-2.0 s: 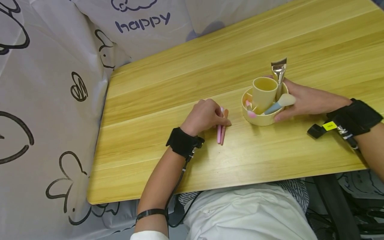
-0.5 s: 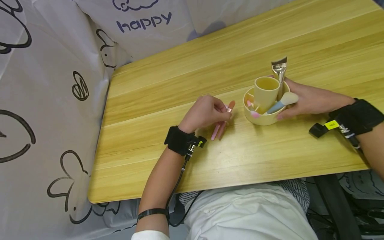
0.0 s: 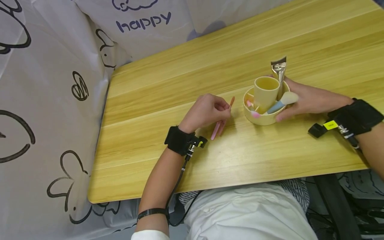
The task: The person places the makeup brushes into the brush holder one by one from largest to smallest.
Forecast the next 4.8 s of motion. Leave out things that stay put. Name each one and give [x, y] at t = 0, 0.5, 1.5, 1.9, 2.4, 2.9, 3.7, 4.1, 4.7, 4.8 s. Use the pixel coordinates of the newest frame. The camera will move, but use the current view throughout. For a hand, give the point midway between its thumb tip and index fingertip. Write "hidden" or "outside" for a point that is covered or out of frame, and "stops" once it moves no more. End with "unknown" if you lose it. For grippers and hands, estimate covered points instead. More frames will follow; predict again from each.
small rose brush with orange-brown bristles: [227, 115] [228, 114] [229, 116] [228, 125] [228, 127] stops
left hand: [226, 114] [226, 113] [228, 115] [228, 124] [229, 127] [226, 123] [219, 120] stops

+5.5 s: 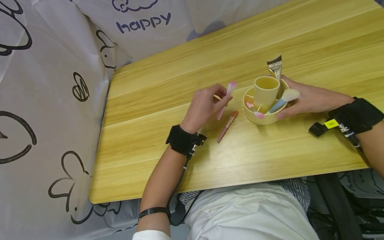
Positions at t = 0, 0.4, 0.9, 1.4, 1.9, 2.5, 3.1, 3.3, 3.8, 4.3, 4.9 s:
pink brush with pink-white bristles: [226, 101] [229, 95] [234, 89] [241, 87] [248, 89] [259, 112] stops
left hand: [226, 99] [229, 94] [231, 90] [237, 92] [244, 95] [248, 103] [244, 101] [242, 103] [235, 103] [231, 110] [230, 122]

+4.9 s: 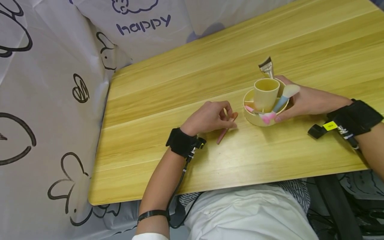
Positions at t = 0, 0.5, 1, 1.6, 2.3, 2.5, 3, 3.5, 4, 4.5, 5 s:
small rose brush with orange-brown bristles: [227, 129] [228, 128] [229, 128] [228, 126] [230, 115] [230, 113] stops
left hand: [230, 123] [230, 128] [227, 131] [226, 126] [228, 116] [227, 114] stops

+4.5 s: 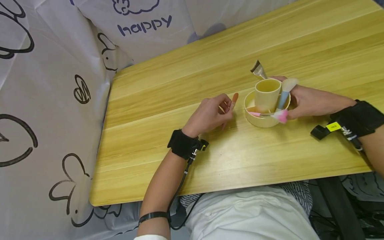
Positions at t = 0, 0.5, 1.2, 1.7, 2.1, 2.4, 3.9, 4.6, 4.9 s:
small rose brush with orange-brown bristles: [230, 111] [231, 111] [231, 111] [231, 110] [231, 109] [231, 109] [235, 101] [235, 98] [235, 97]
left hand: [228, 112] [228, 113] [229, 112] [229, 112] [229, 111] [229, 111] [232, 104] [232, 101] [233, 99]

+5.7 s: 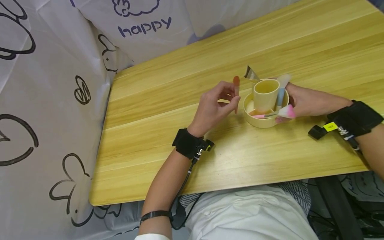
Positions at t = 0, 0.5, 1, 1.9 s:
small rose brush with orange-brown bristles: [236, 95] [240, 92] [245, 94] [250, 106]
left hand: [234, 97] [237, 96] [242, 98] [240, 102]

